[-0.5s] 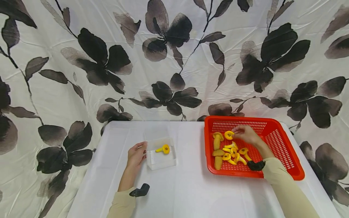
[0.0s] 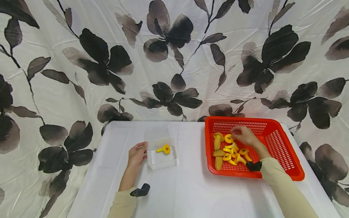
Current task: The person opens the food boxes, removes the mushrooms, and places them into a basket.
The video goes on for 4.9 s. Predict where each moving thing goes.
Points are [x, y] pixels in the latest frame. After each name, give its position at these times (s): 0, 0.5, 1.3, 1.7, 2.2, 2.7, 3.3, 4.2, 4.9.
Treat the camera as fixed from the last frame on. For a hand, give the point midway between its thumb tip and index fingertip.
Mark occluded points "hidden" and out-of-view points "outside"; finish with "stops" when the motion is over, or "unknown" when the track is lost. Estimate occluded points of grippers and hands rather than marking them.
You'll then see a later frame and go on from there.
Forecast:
yellow chanterelle mushroom: [165, 150] [165, 150] [165, 150] [165, 150] [165, 150] [162, 149] [162, 150] [177, 140] [208, 135]
right hand: [224, 134] [213, 128] [187, 129] [173, 133] [161, 141] [158, 148] [160, 151] [174, 139] [204, 135]

